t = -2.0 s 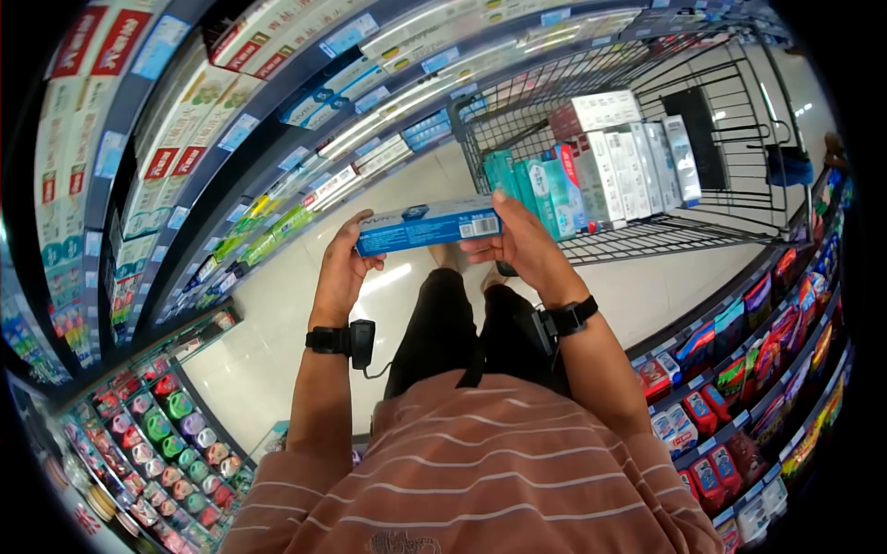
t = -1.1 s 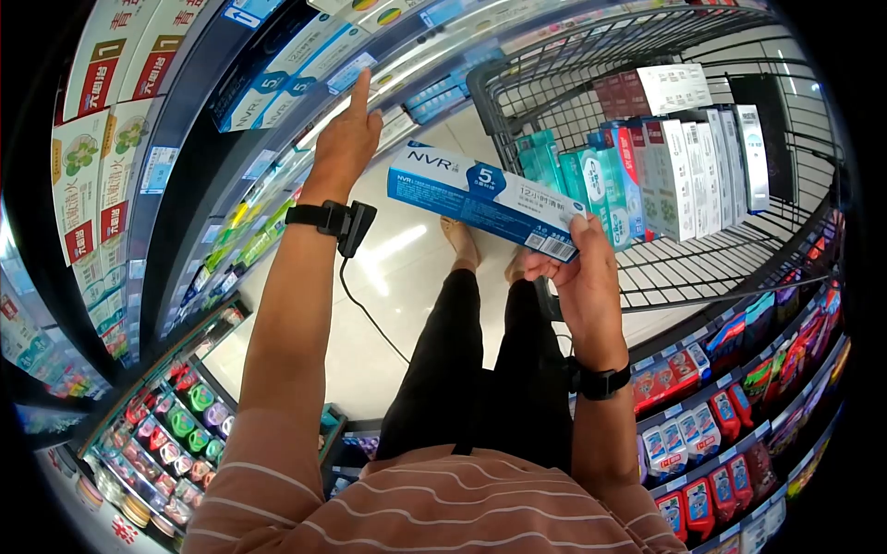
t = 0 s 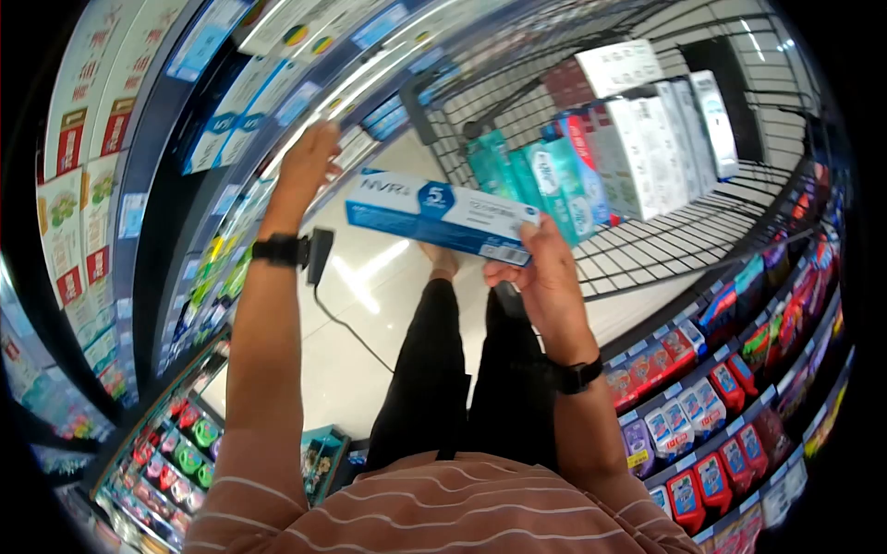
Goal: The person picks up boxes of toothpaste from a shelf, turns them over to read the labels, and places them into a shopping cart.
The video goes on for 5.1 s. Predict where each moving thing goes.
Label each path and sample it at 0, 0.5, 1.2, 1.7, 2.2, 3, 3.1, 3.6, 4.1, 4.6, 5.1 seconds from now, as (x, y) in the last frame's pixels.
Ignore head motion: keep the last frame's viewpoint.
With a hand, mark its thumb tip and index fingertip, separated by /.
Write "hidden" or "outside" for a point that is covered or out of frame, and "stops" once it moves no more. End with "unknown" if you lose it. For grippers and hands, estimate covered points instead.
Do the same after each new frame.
blue and white NVR toothpaste box: (442, 215) (417, 242) (563, 182) (574, 170) (590, 181) stops
pair of blue NVR toothpaste boxes: (238, 116) (238, 116) (238, 116) (238, 116) (238, 116) (238, 116) (238, 116) (232, 120) (223, 123) (222, 129) (217, 139)
left hand: (335, 128)/(328, 127) (337, 256)/(363, 242) (555, 264)/(532, 230) (382, 266)/(378, 246) (178, 174)/(182, 164) (189, 150)/(179, 143) (193, 156)/(181, 146) (197, 157)/(191, 145) (199, 159)/(189, 142) (209, 177)/(191, 158) (204, 181)/(188, 163)
right hand: (527, 225)/(510, 216) (507, 223)/(501, 184) (550, 192)/(562, 192) (590, 186)/(596, 185) (470, 173)/(474, 158) (274, 148)/(287, 143) (262, 141)/(279, 135) (237, 106)/(258, 103) (233, 116)/(254, 109) (255, 111)/(288, 86) (267, 97)/(285, 70)

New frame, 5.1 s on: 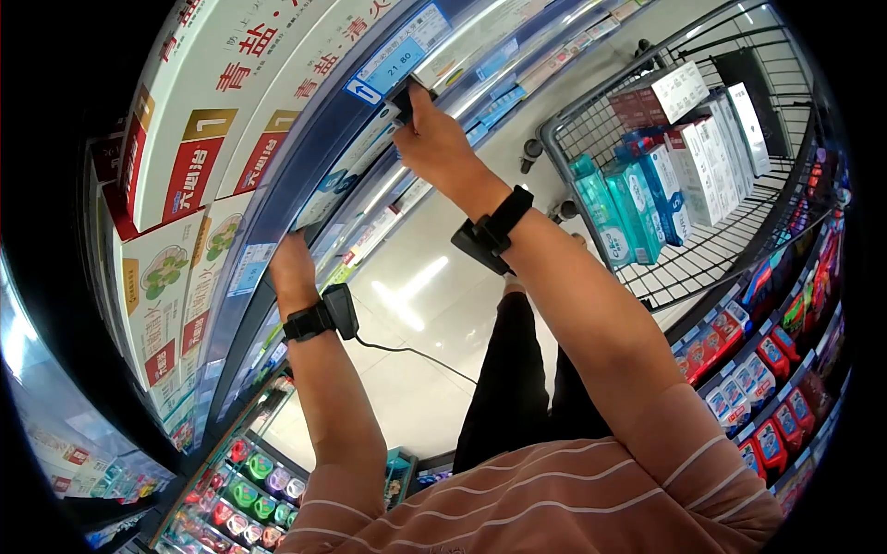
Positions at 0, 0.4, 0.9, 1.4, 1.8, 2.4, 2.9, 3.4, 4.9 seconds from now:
pair of blue NVR toothpaste boxes: (340, 175) (339, 175) (337, 182) (335, 182) (336, 204) (350, 192) (384, 214) (575, 265) (686, 195)
left hand: (304, 221)/(280, 202) (304, 224)/(282, 205) (323, 231)/(289, 208) (304, 238)/(268, 210) (277, 222)/(296, 212) (287, 215)/(292, 201) (355, 248)/(367, 225) (586, 330)/(569, 286) (350, 201)/(336, 189)
right hand: (402, 130)/(410, 101) (389, 133)/(398, 104) (354, 143)/(378, 105) (341, 133)/(363, 91) (333, 147)/(365, 102) (332, 203)/(370, 158) (395, 238)/(428, 190) (628, 327)/(622, 246) (692, 249)/(696, 207)

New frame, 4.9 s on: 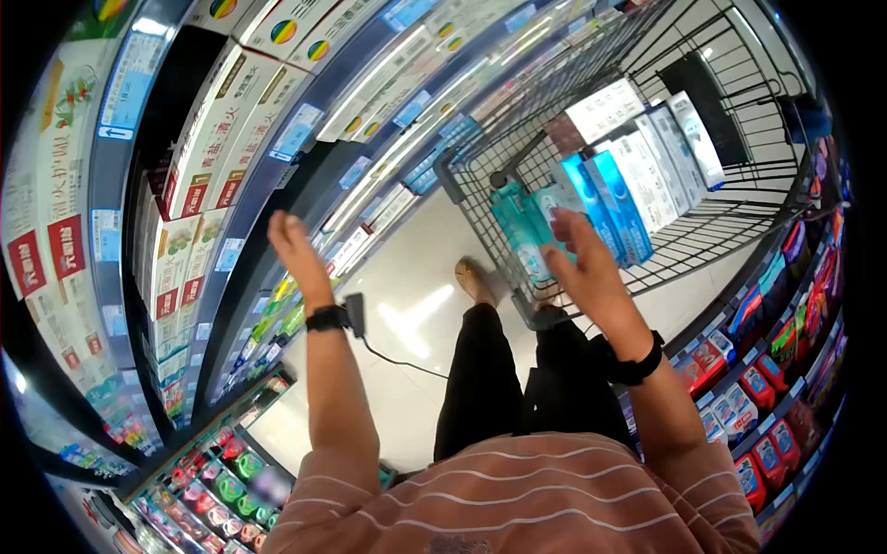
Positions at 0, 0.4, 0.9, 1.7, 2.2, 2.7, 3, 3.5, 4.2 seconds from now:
bunch of blue NVR toothpaste boxes: hidden hidden hidden (296, 198) (289, 207) (285, 218) (299, 214) (299, 214) (324, 238)
left hand: (290, 217)/(288, 209) (249, 176)/(243, 172) (247, 175)/(242, 170) (249, 201)/(244, 193) (250, 204)/(247, 197) (266, 226)/(261, 212) (262, 228)/(270, 222) (278, 228)/(270, 211) (284, 270)/(303, 250)
right hand: (547, 250)/(558, 213) (407, 262)/(414, 231) (394, 247)/(404, 226) (290, 176)/(312, 153) (270, 180)/(281, 157) (263, 203)/(283, 178) (290, 209)/(316, 178) (286, 191)/(319, 156) (335, 262)/(369, 217)

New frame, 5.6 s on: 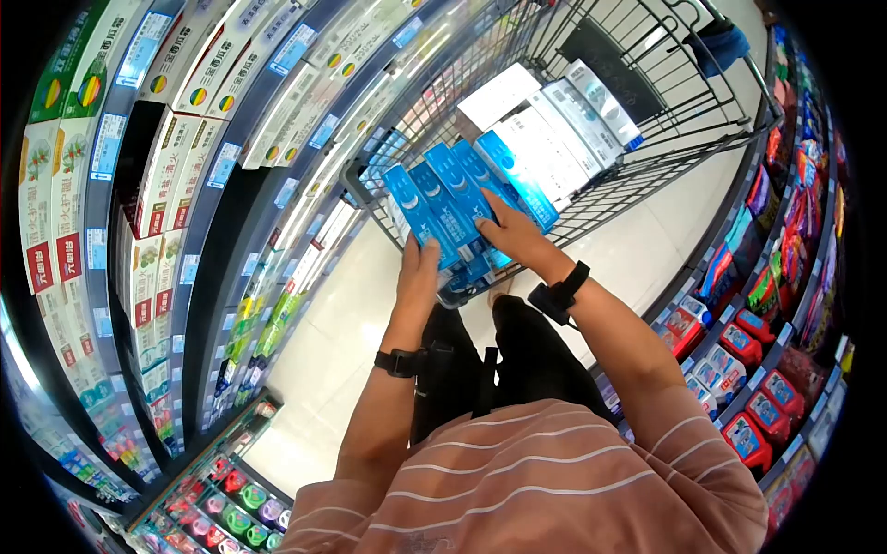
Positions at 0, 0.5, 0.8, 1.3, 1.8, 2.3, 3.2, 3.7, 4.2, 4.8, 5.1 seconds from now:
bunch of blue NVR toothpaste boxes: (446, 208) (444, 206) (446, 209) (444, 210) (450, 218) (456, 222) (450, 225) (465, 209) stops
left hand: (435, 239)/(425, 224) (464, 248)/(436, 237) (445, 235)/(434, 246) (447, 201)/(409, 220) (458, 240)/(432, 249) (427, 152)/(404, 146) (418, 274)/(416, 258) (351, 213)/(342, 203) (248, 154)/(252, 154) stops
right hand: (477, 223)/(482, 192) (473, 260)/(498, 210) (488, 274)/(503, 217) (487, 260)/(501, 219) (491, 249)/(506, 221) (498, 248)/(501, 225) (496, 247)/(503, 224) (510, 273)/(518, 240) (521, 258)/(532, 248) (532, 219)/(540, 218) (535, 198)/(540, 196)

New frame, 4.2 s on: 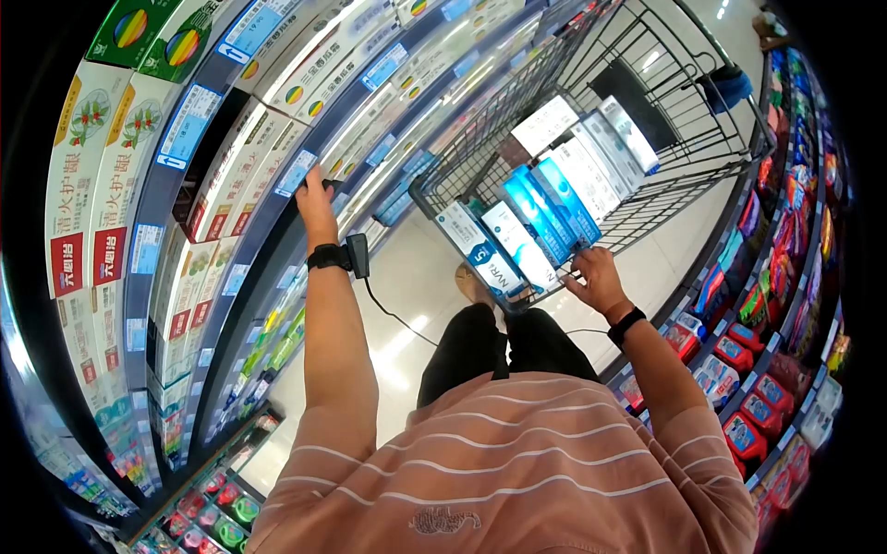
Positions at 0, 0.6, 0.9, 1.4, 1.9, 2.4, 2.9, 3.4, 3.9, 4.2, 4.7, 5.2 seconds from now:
white Natural toothpaste box with rainbow logo: (356, 134) (356, 134) (356, 134) (354, 133) (361, 140) (438, 188) (504, 208) (512, 227) (515, 241) stops
left hand: (315, 164)/(311, 164) (311, 162)/(313, 165) (321, 159)/(315, 163) (342, 161)/(310, 166) (364, 180)/(326, 178) (420, 232)/(396, 214) (407, 183)/(394, 166) (394, 179)/(390, 150) (394, 176)/(392, 146) stops
right hand: (568, 280)/(578, 272) (578, 247)/(583, 246) (582, 230)/(585, 228) (583, 222)/(583, 218) (568, 215)/(568, 214) (513, 165)/(500, 169) (554, 175)/(537, 172) (559, 186)/(542, 187) (558, 198)/(541, 199) stops

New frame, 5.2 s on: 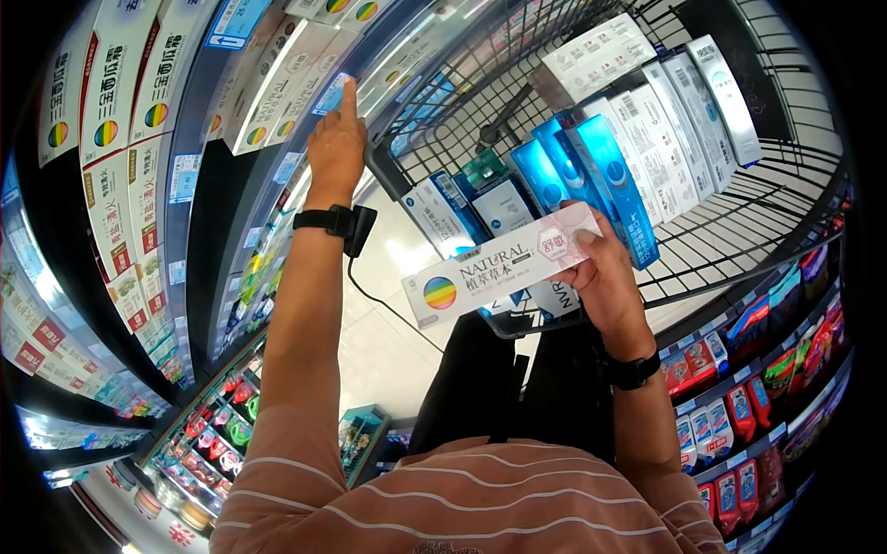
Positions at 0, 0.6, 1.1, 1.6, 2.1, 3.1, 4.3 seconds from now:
white Natural toothpaste box with rainbow logo: (502, 265) (502, 265) (506, 268) (435, 341) (346, 530) (476, 488) (480, 241)
left hand: (359, 125)/(350, 83) (360, 125)/(350, 83) (341, 149)/(327, 120) (254, 344)/(323, 278) (202, 495)/(227, 402) (254, 532)/(299, 450) (386, 261)/(427, 242)
right hand: (586, 230)/(564, 205) (585, 231)/(565, 205) (600, 242)/(577, 207) (717, 281)/(597, 214) unknown

